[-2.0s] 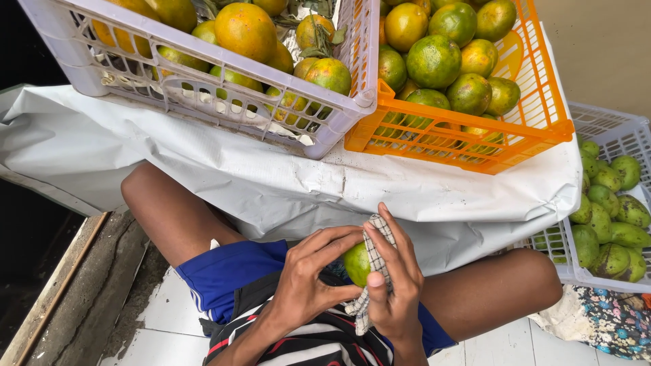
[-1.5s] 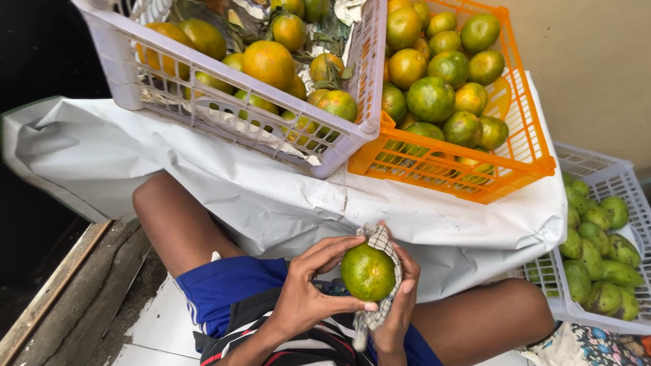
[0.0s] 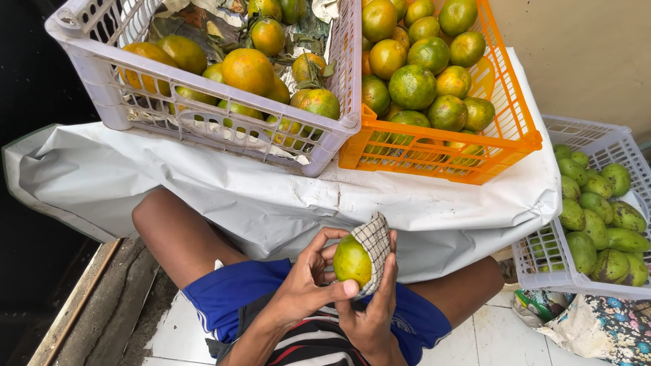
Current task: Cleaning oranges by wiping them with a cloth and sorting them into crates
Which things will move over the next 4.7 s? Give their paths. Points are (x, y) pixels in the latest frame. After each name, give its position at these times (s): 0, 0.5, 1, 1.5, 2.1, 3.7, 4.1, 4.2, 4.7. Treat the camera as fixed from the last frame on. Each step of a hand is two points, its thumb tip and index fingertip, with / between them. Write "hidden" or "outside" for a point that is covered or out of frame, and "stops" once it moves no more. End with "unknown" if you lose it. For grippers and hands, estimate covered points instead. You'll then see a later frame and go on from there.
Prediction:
green orange: (353, 261) (356, 249) (357, 266) (353, 262) (349, 257) (358, 286) (371, 287) (374, 288) (372, 274)
checkered cloth: (374, 247) (376, 256) (369, 256) (343, 251) (367, 263) hidden (383, 302) (391, 300) (390, 257)
left hand: (354, 290)/(355, 238) (359, 286)/(357, 233) (364, 297)/(349, 244) (339, 281)/(339, 227) (353, 293)/(351, 232) (341, 324)/(362, 263) (355, 311)/(373, 262) (358, 308)/(376, 267) (364, 291)/(366, 257)
right hand: (337, 286)/(387, 255) (355, 281)/(375, 269) (410, 290)/(354, 233) (343, 310)/(328, 256) (359, 311)/(363, 273) unknown

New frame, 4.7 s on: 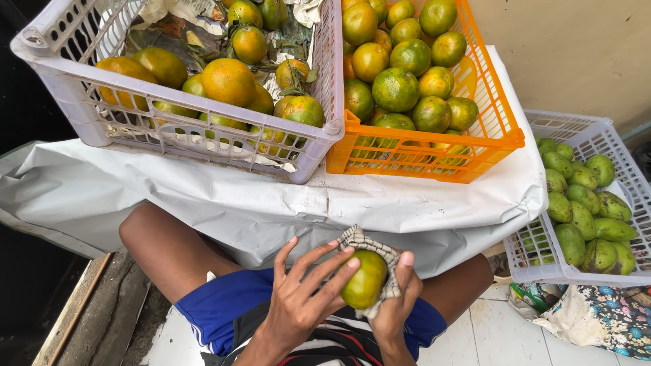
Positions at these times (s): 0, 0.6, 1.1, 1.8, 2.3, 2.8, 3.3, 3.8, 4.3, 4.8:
green orange: (363, 279) (352, 292) (339, 289) (338, 241) (486, 103) (495, 126) (498, 142) stops
checkered cloth: (380, 260) (357, 268) (349, 266) (406, 258) (603, 104) (606, 86) (629, 70) (468, 65) (433, 64) (432, 67)
yellow orange with dark spots: (228, 82) (228, 82) (228, 82) (228, 82) (228, 82) (228, 82) (228, 82) (228, 82) (229, 91) (265, 4)
left hand: (356, 296)/(356, 261) (356, 323)/(350, 270) (345, 318)/(339, 252) (341, 287)/(323, 207) (458, 152)/(478, 52) (463, 138)/(503, 103) (463, 120)/(533, 101) (308, 43)/(306, 21) (250, 124)/(220, 96) (249, 48)/outside
right hand: (409, 262)/(372, 257) (356, 283)/(340, 254) (352, 294)/(341, 256) (411, 273)/(408, 236) (584, 128)/outside (638, 78)/outside outside (491, 54)/(485, 36) (453, 60)/(455, 40) (450, 60)/(451, 42)

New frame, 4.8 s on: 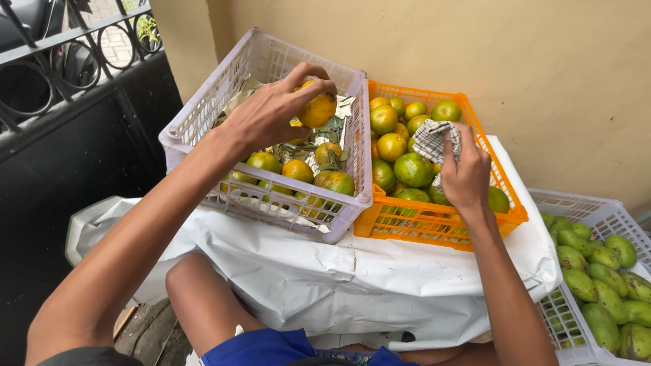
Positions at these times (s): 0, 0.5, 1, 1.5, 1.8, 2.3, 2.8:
yellow orange with dark spots: (315, 105) (327, 99) (328, 98) (354, 120) (362, 207) (378, 216) (290, 79)
left hand: (300, 130)/(331, 89) (316, 125)/(334, 67) (311, 118)/(337, 75) (339, 127)/(356, 97) (306, 213)/(393, 175) (378, 261)/(384, 178) (294, 104)/(288, 57)

